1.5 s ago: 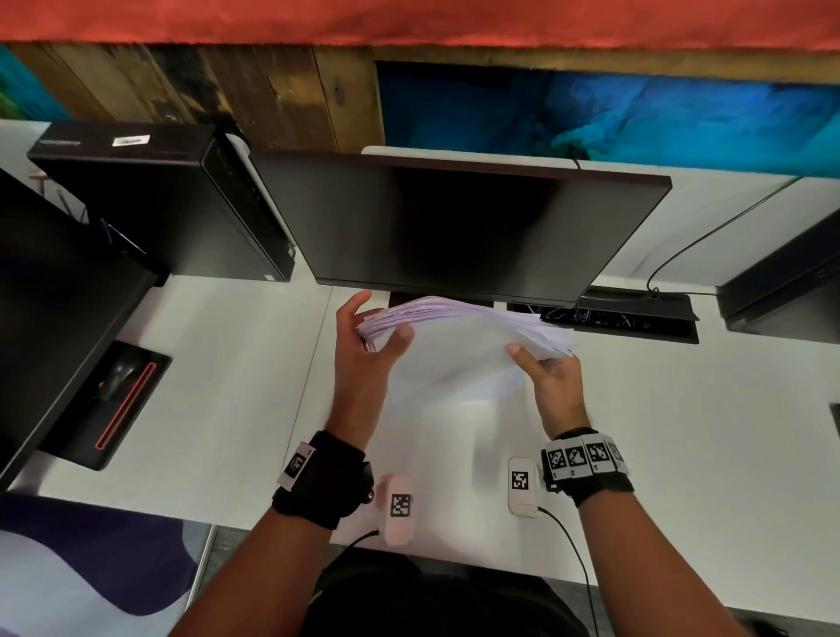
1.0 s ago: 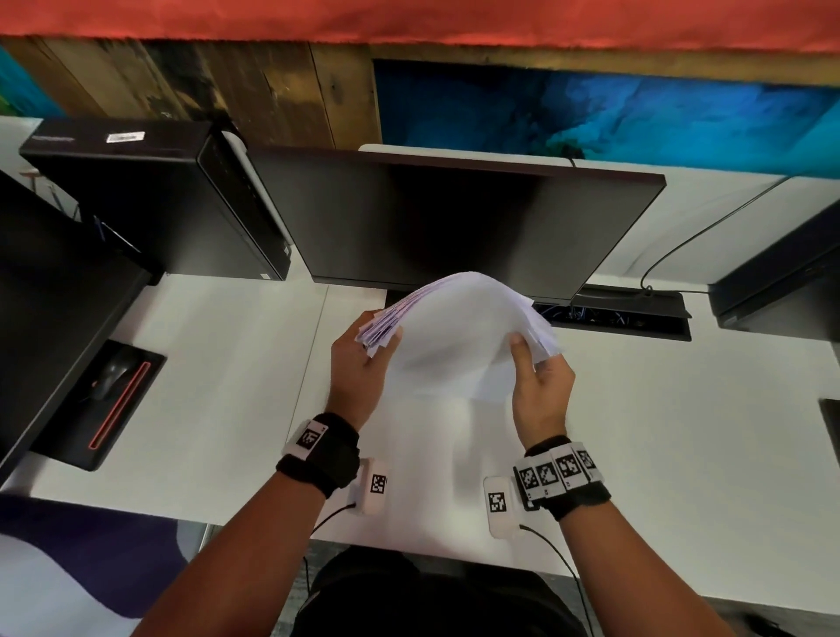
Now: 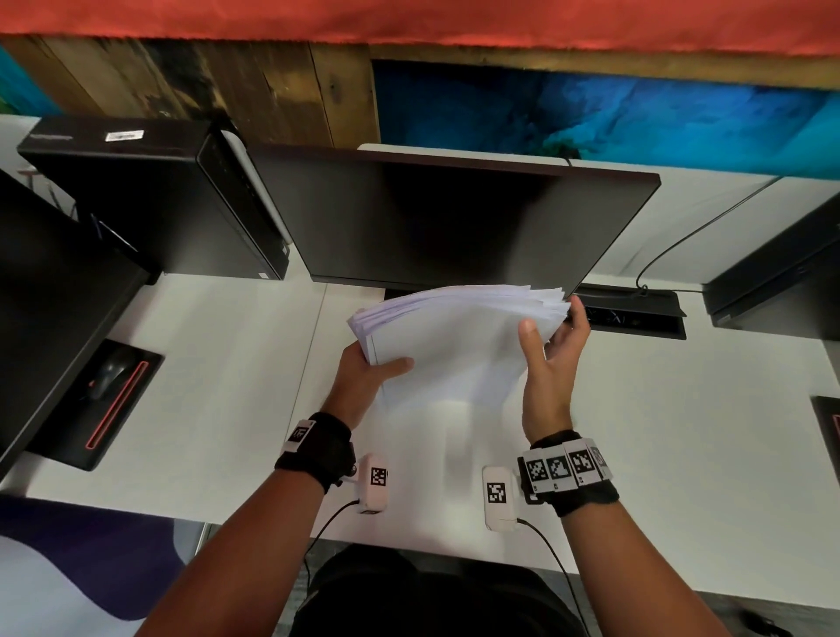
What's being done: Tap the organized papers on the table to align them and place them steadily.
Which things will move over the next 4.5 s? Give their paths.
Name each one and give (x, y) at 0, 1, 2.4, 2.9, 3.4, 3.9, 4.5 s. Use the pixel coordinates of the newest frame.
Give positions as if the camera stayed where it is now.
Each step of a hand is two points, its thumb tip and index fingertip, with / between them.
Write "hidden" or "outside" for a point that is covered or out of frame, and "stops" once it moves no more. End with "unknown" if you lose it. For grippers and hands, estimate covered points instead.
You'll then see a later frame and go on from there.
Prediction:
stack of white paper: (457, 344) (453, 352) (451, 343) (455, 353) (464, 358) (458, 344) (456, 362)
left hand: (411, 366)/(406, 332) (414, 376)/(408, 339) (408, 360)/(414, 361) (419, 334)/(393, 286) (457, 319)/(464, 320) (376, 337)/(379, 318) (397, 390)/(388, 361)
right hand: (520, 321)/(565, 301) (531, 291)/(566, 285) (492, 364)/(496, 368) (495, 370)/(499, 357) (495, 369)/(506, 362) (542, 349)/(542, 326) (508, 393)/(530, 367)

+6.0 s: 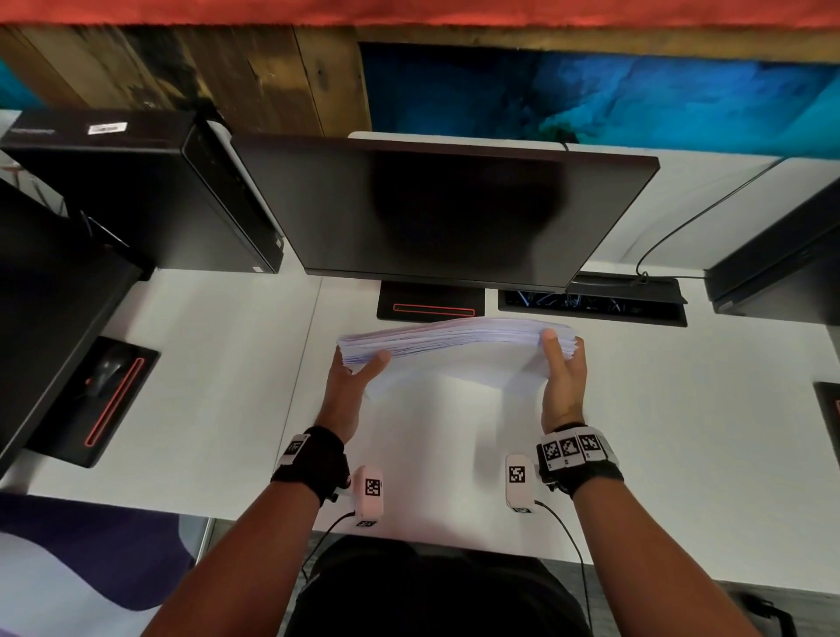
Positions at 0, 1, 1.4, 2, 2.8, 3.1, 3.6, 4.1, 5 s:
stack of white paper: (459, 352) (456, 361) (456, 357) (456, 364) (449, 347) (453, 360) (470, 364) (466, 335) (457, 340)
left hand: (387, 349)/(379, 335) (364, 337)/(366, 336) (362, 342)/(367, 338) (384, 373)/(377, 352) (391, 374)/(385, 368) (389, 349)/(362, 314) (459, 342)/(474, 343) (414, 336)/(413, 314) (418, 356)/(392, 307)
right hand: (548, 334)/(547, 331) (556, 334)/(548, 340) (555, 336)/(546, 336) (518, 371)/(530, 355) (509, 379)/(514, 371) (519, 377)/(521, 371) (518, 383)/(523, 369) (524, 332)/(527, 313) (488, 354)/(537, 296)

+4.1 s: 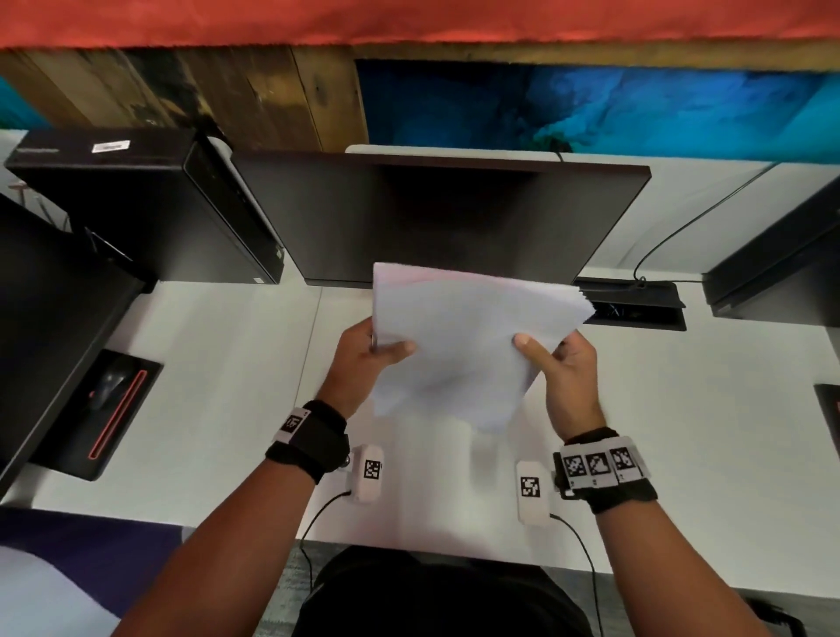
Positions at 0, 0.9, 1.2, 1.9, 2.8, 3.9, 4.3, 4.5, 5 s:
stack of white paper: (465, 344) (456, 348) (455, 344) (458, 350) (463, 352) (464, 353) (458, 350) (455, 346) (449, 357)
left hand: (413, 346)/(411, 323) (417, 366)/(391, 317) (416, 369)/(382, 309) (397, 328)/(392, 303) (421, 370)/(407, 337) (420, 375)/(408, 334) (418, 363)/(412, 335) (418, 358)/(415, 341) (408, 375)/(408, 354)
right hand: (521, 340)/(524, 322) (486, 363)/(535, 304) (489, 361)/(541, 302) (534, 329)/(551, 300) (490, 370)/(514, 337) (494, 373)/(506, 345) (489, 363)/(497, 340) (486, 360)/(487, 354) (482, 377)/(483, 369)

